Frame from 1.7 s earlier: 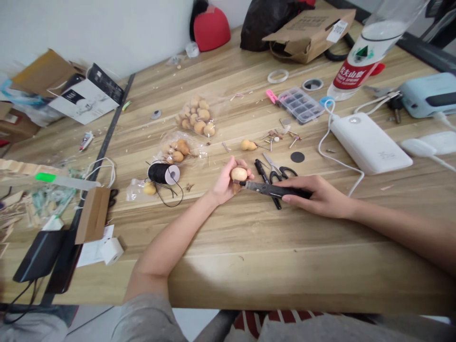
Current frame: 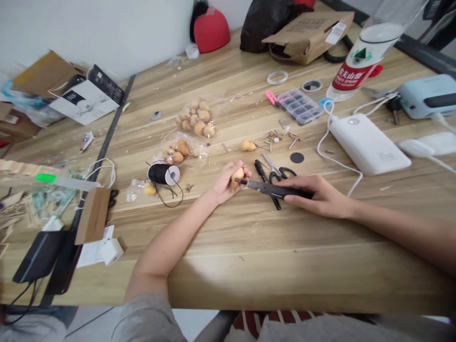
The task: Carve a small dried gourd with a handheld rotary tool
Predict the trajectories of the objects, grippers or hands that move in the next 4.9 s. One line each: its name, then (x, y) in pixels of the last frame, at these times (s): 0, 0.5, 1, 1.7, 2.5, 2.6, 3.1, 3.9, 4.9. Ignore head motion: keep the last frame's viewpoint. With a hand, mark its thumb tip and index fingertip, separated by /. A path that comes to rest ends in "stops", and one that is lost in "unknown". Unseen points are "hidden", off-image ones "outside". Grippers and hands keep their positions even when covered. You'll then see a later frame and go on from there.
left hand: (243, 161)/(243, 168) (241, 157)/(243, 168) (237, 152)/(242, 169) (238, 153)/(242, 169) (236, 153)/(242, 169) (236, 154)/(242, 168) (242, 163)/(241, 166) (243, 160)/(241, 171) (245, 167)/(243, 170)

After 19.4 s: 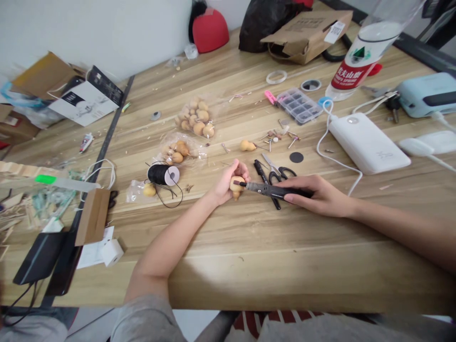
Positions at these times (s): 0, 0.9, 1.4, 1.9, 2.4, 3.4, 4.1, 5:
black handheld rotary tool: (277, 191) (278, 190) (277, 191) (277, 191) (276, 195) (277, 190) (277, 191) (286, 179)
left hand: (240, 157)/(244, 172) (240, 157)/(245, 173) (240, 157)/(245, 173) (240, 158)/(245, 172) (241, 157)/(245, 171) (240, 158)/(245, 172) (241, 158)/(245, 172) (225, 152)/(236, 164)
right hand: (283, 198)/(269, 189) (283, 197)/(269, 188) (284, 198)/(269, 189) (284, 198)/(270, 189) (283, 201)/(268, 192) (284, 197)/(270, 187) (284, 198)/(270, 189) (291, 178)/(284, 180)

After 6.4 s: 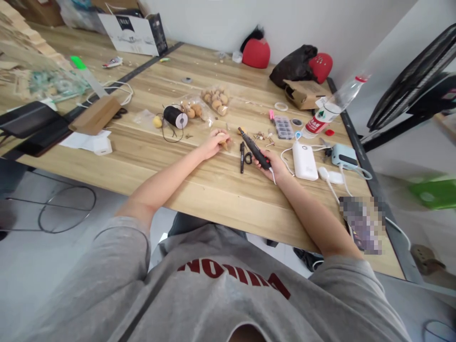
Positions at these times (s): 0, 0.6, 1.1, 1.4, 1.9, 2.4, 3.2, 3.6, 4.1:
small dried gourd: (224, 141) (227, 136) (226, 137) (228, 142) (231, 148) (232, 147) (231, 143) (232, 146) (233, 150)
left hand: (230, 137)/(226, 134) (236, 142)/(234, 134) (238, 142)/(232, 138) (239, 148)/(235, 142) (239, 154)/(236, 148) (239, 153)/(237, 146) (240, 148)/(236, 142) (240, 153)/(237, 143) (239, 158)/(238, 146)
right hand: (259, 149)/(257, 152) (263, 147)/(257, 152) (263, 150)/(257, 153) (261, 155)/(257, 152) (261, 159)/(253, 161) (261, 159)/(261, 161) (256, 161)/(251, 160) stops

